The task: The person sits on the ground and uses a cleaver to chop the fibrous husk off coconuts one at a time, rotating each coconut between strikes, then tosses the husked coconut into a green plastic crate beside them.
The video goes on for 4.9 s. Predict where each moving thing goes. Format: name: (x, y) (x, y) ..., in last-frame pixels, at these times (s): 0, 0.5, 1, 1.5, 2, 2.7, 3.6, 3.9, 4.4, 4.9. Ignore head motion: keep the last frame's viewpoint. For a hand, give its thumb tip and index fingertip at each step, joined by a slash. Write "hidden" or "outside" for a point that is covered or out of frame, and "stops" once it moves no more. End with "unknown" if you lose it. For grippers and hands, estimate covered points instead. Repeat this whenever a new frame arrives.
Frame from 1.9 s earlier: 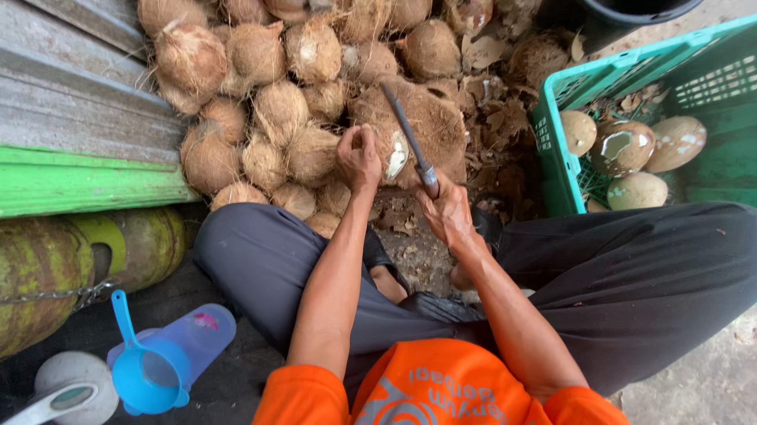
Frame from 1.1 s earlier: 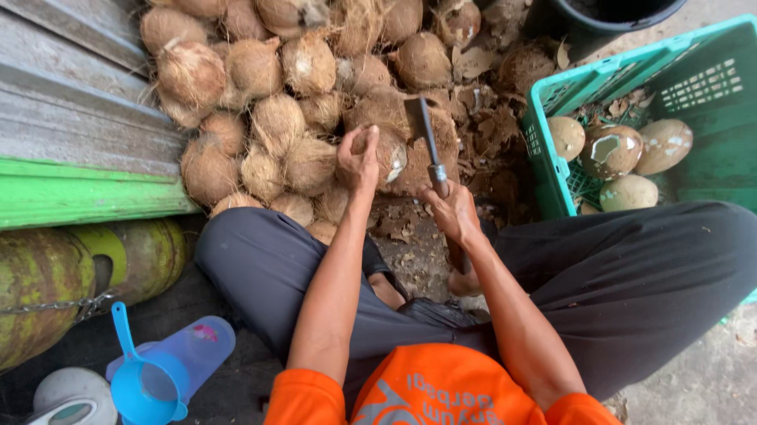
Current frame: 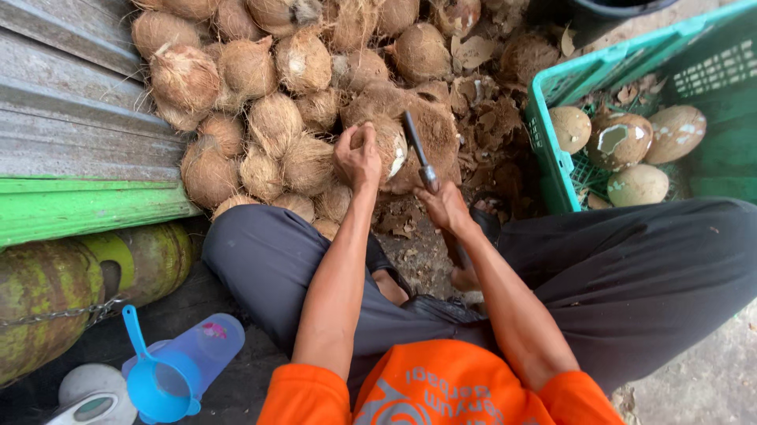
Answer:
cleaver with wooden handle: (428, 176) (436, 170) (443, 157) (440, 156) (429, 173) (426, 175) (437, 157) (425, 177) (435, 179) (435, 174)
left hand: (366, 125)/(356, 128) (373, 129)/(354, 126) (360, 122)/(360, 128) (359, 122)/(361, 127) (359, 121)/(359, 126) (360, 120)/(362, 131) (356, 130)/(354, 131) (356, 131)/(352, 131) (373, 126)/(362, 122) (378, 110)/(373, 118)
right hand: (414, 186)/(423, 197) (426, 185)/(436, 199) (423, 180)/(433, 198) (421, 174)/(430, 192) (421, 184)/(425, 191) (419, 185)/(421, 196) (423, 174)/(430, 190) (413, 191)/(422, 207) (420, 195)/(433, 211) (423, 183)/(430, 195)

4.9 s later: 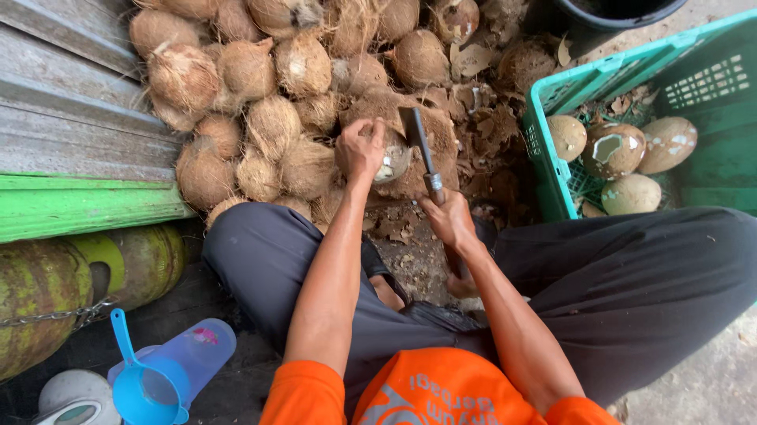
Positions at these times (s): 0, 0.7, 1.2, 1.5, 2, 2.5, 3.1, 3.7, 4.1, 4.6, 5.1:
cleaver with wooden handle: (433, 182) (449, 166) (433, 177) (448, 171) (437, 179) (449, 162) (433, 178) (439, 180) (422, 182) (425, 191) (420, 188)
partly shelled coconut with white patches: (386, 155) (385, 154) (388, 154) (386, 155) (381, 158) (384, 156) (377, 160) (383, 158) (379, 159) (377, 159) (342, 172)
left hand: (377, 117)/(371, 125) (375, 119)/(373, 129) (378, 120)/(372, 129) (373, 123)/(369, 128) (368, 125)/(367, 131) (376, 122)/(370, 128) (366, 134)/(358, 127) (372, 127)/(365, 129) (371, 127)/(365, 134) (368, 128)/(361, 132) (322, 147)/(326, 141)
right hand: (421, 191)/(427, 203) (427, 179)/(431, 199) (420, 192)/(431, 206) (425, 186)/(423, 196) (419, 199)/(427, 211) (425, 176)/(430, 193) (415, 190)/(430, 207) (419, 192)/(432, 210) (411, 191)/(425, 206) (411, 198)/(424, 214) (406, 205)/(418, 218)

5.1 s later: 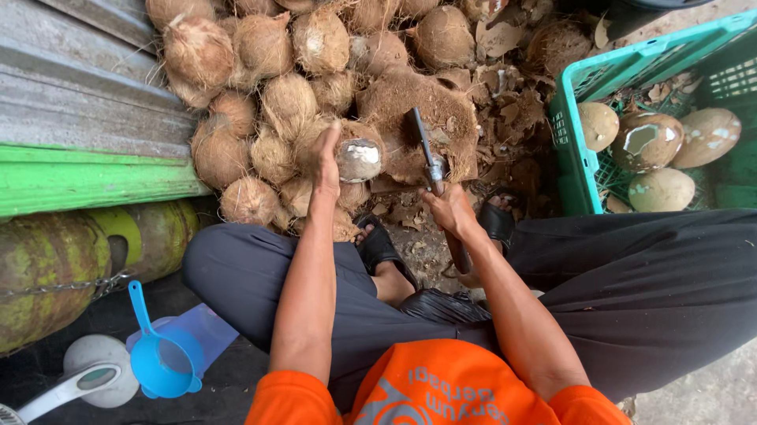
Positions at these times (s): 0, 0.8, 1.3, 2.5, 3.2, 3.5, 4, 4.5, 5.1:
cleaver with wooden handle: (435, 174) (432, 169) (433, 174) (430, 170) (440, 187) (531, 141) (477, 150) (445, 168) (443, 158)
partly shelled coconut with white patches: (356, 153) (355, 147) (374, 86) outside stops
brown fibrous coconut: (220, 155) (220, 155) (220, 155) (215, 142) (217, 113) (255, 99) (392, 137) (390, 137) (383, 137)
left hand: (336, 127)/(341, 120) (362, 137)/(321, 134) (387, 70)/(339, 64) (249, 153)/(193, 149) (247, 134)/(185, 127) (285, 118)/(235, 101) (403, 128)/(367, 103) (377, 107)/(372, 121) (370, 109)/(367, 118)
right hand: (420, 190)/(432, 204) (416, 185)/(428, 199) (415, 189)/(428, 205) (414, 184)/(425, 198) (441, 213)/(457, 223) (507, 156)/(516, 173) (456, 164)/(466, 171) (425, 175)/(440, 195) (430, 171)/(445, 191)

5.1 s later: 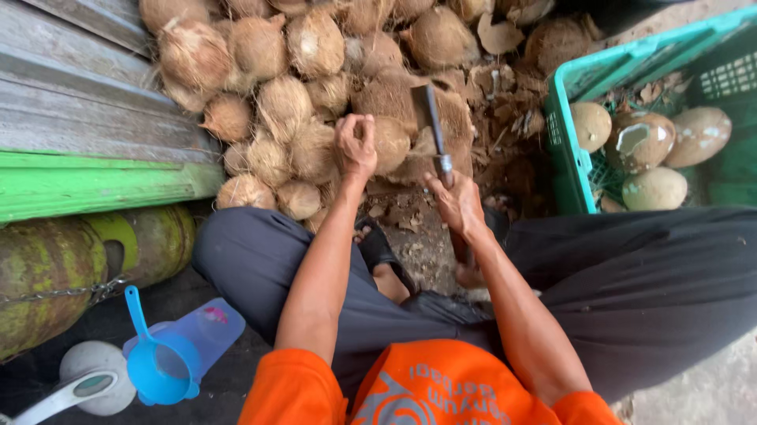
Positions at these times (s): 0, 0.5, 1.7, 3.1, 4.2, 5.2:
cleaver with wooden handle: (442, 164) (459, 143) (450, 151) (450, 151) (457, 160) (461, 143)
left hand: (370, 117)/(368, 126) (404, 162)/(380, 115) (416, 148)/(390, 110) (386, 115)/(360, 98) (373, 108)/(373, 126) (368, 110)/(370, 129)
right hand: (430, 177)/(445, 197) (451, 164)/(462, 163) (406, 163)/(418, 153) (539, 13)/(546, 8) (446, 184)/(448, 184) (440, 172)/(444, 177)

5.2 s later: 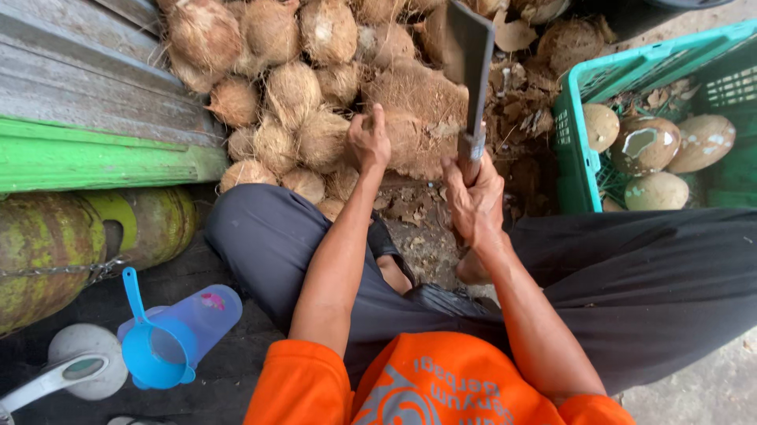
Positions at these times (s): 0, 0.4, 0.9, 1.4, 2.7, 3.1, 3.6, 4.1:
cleaver with wooden handle: (471, 139) (448, 151) (436, 163) (438, 163) (436, 170) (435, 166) (445, 168) (453, 165)
left hand: (376, 102)/(377, 123) (379, 101)/(375, 120) (378, 107)/(375, 127) (378, 107)/(375, 128) (379, 106)/(380, 123) (376, 108)/(380, 128) (390, 116)/(381, 122) (388, 108)/(381, 113)
right hand: (448, 167)/(452, 173) (435, 172)/(444, 176) (435, 185)/(441, 185) (425, 181)/(433, 192) (423, 185)/(438, 207) (427, 185)/(432, 202) (432, 182)/(442, 194) (440, 183)/(448, 187)

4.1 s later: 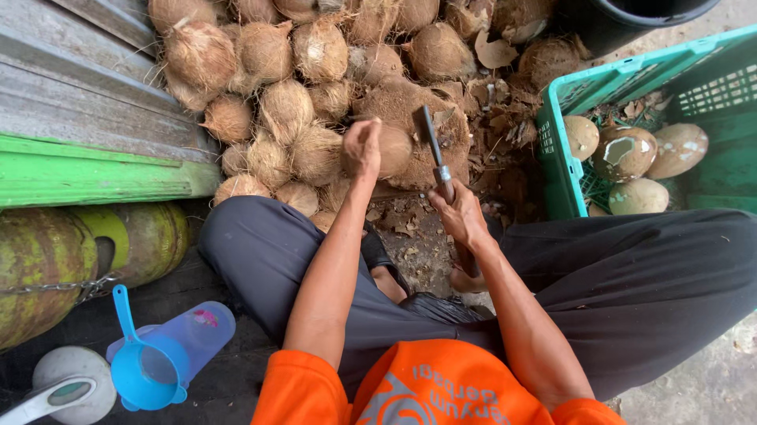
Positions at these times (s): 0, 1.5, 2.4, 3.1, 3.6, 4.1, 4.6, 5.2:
cleaver with wooden handle: (442, 174) (437, 166) (435, 170) (437, 174) (434, 166) (444, 158) (421, 170) (452, 155)
brown fibrous coconut: (386, 151) (382, 151) (379, 136) (384, 138) (381, 136) (382, 140) stops
left hand: (378, 121)/(371, 126) (375, 122)/(360, 138) (370, 102)/(374, 123) (368, 102)/(373, 129) (363, 104)/(370, 129) (361, 108)/(366, 132) (359, 110)/(367, 130) (367, 112)/(372, 130)
right hand: (430, 191)/(438, 194) (425, 185)/(441, 190) (422, 183)/(433, 201) (423, 182)/(426, 193) (417, 178)/(435, 199) (420, 174)/(431, 192) (421, 180)/(426, 196) (430, 174)/(438, 192)

